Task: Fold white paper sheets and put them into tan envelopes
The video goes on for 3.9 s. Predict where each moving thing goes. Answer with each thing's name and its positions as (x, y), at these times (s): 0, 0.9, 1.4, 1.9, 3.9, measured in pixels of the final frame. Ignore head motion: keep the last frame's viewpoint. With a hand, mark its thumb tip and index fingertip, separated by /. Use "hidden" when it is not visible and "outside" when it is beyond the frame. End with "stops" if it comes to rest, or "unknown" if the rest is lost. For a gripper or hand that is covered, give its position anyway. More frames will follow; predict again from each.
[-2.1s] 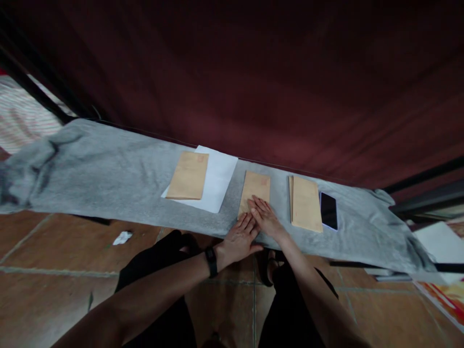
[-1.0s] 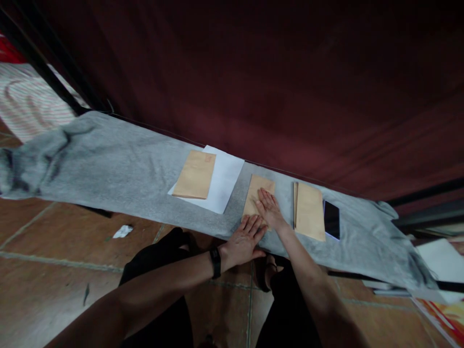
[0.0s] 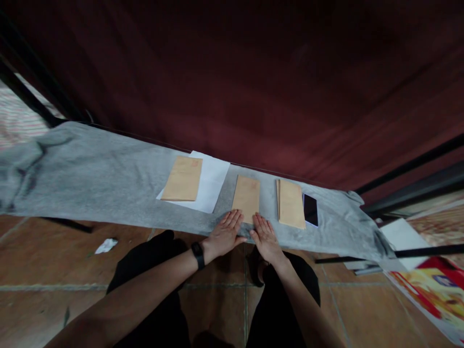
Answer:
tan envelope: (246, 198) (246, 198) (250, 196) (294, 200) (291, 204)
stack of tan envelopes: (183, 179) (183, 179) (183, 179) (183, 179) (171, 180)
white paper sheet: (204, 182) (204, 182) (204, 182) (204, 182) (227, 200)
left hand: (247, 239)/(244, 218) (240, 232)/(237, 216) (249, 214)/(248, 204) (244, 212)/(245, 209) (162, 187)/(156, 182)
right hand: (251, 232)/(254, 216) (248, 236)/(254, 221) (257, 225)/(256, 214) (290, 213)/(289, 220) (245, 215)/(247, 216)

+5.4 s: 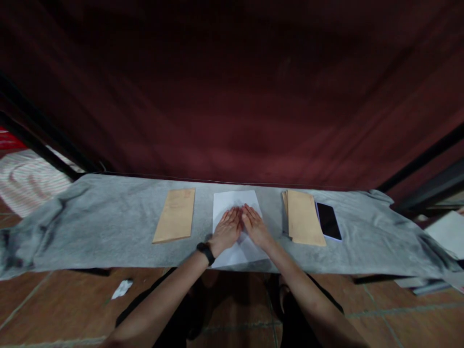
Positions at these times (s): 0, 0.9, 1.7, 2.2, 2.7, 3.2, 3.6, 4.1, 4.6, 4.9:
white paper sheet: (239, 225) (239, 225) (237, 227) (238, 216) (234, 214) stops
left hand: (239, 225)/(241, 213) (221, 212)/(218, 203) (221, 254)/(222, 260) (218, 223)/(218, 221) (213, 219)/(209, 209) (212, 220)/(210, 209) (237, 223)/(235, 211) (227, 221)/(220, 209) (224, 220)/(217, 209) (223, 220)/(217, 210)
right hand: (244, 217)/(241, 209) (253, 210)/(255, 201) (272, 254)/(264, 247) (262, 218)/(259, 219) (258, 217)/(259, 207) (244, 221)/(242, 211) (238, 227)/(233, 215) (246, 221)/(247, 210) (255, 217)/(258, 206) (233, 216)/(233, 206)

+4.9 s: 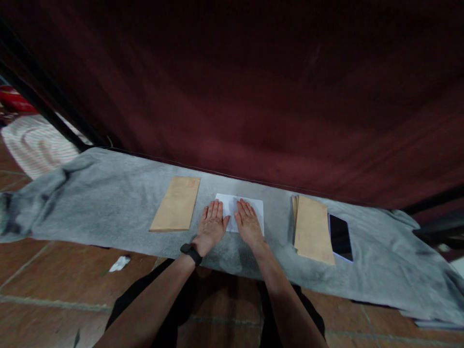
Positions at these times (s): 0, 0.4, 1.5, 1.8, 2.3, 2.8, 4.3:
white paper sheet: (238, 215) (238, 215) (239, 215) (239, 212) (257, 202) (245, 216) (242, 222)
left hand: (226, 217)/(220, 204) (226, 215)/(221, 203) (221, 215)/(214, 200) (222, 212)/(214, 195) (230, 200)/(235, 196) (228, 220)/(229, 200) (227, 228)/(220, 213)
right hand: (237, 214)/(238, 203) (245, 213)/(249, 202) (260, 218)/(265, 207) (257, 219)/(261, 205) (264, 209)/(259, 200) (267, 218)/(268, 211) (260, 232)/(264, 218)

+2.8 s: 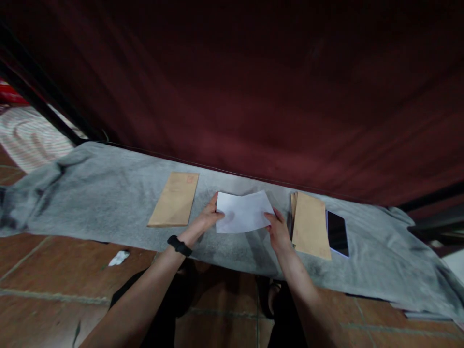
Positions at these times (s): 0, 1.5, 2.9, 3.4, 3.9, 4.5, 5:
white paper sheet: (244, 212) (240, 218) (240, 218) (240, 218) (241, 219) (250, 199) (242, 221)
left hand: (226, 216)/(227, 196) (225, 224)/(218, 209) (232, 220)/(230, 208) (237, 214)/(236, 201) (226, 213)/(222, 200) (215, 193)/(215, 182) (231, 248)/(241, 227)
right hand: (265, 214)/(266, 207) (258, 228)/(262, 214) (257, 221)/(258, 212) (254, 215)/(257, 205) (261, 217)/(264, 214) (264, 223)/(256, 219) (255, 242)/(246, 234)

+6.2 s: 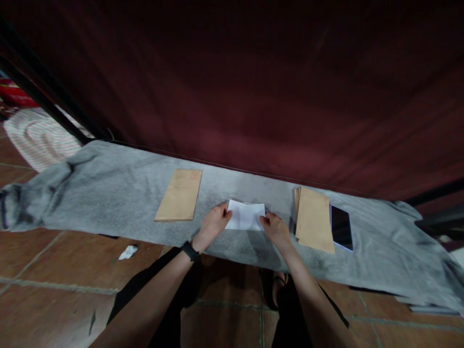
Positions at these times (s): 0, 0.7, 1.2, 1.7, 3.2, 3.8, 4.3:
left hand: (229, 213)/(229, 216) (228, 212)/(228, 212) (230, 212)/(228, 209) (230, 212)/(228, 209) (241, 227)/(236, 210) (238, 226)/(235, 210) (252, 236)/(254, 221)
right hand: (262, 218)/(263, 222) (262, 221)/(266, 221) (246, 224)/(248, 211) (245, 226)/(249, 212) (263, 226)/(266, 211) (259, 225)/(260, 211) (267, 218)/(266, 210)

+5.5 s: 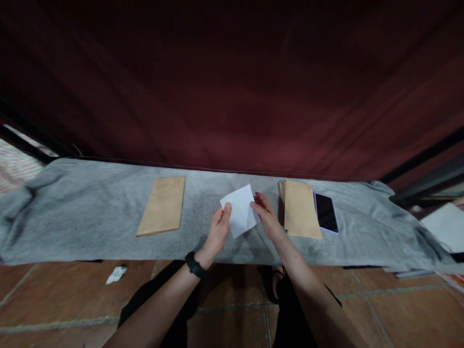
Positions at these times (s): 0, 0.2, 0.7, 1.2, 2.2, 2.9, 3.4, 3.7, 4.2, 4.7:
white paper sheet: (239, 211) (237, 214) (241, 221) stops
left hand: (231, 205)/(238, 205) (228, 204)/(230, 202) (222, 225)/(224, 217) (231, 223)/(230, 218) (232, 228)/(227, 212) (232, 228)/(229, 213) (225, 229)/(226, 214) (230, 234)/(233, 216) (237, 255)/(235, 231) (232, 234)/(234, 228)
right hand: (253, 204)/(253, 197) (247, 209)/(248, 211) (254, 209)/(250, 203) (230, 235)/(227, 219) (254, 230)/(259, 214) (233, 248)/(234, 227) (246, 247)/(249, 226) (249, 246)/(252, 225) (250, 245)/(252, 226) (239, 232)/(236, 219)

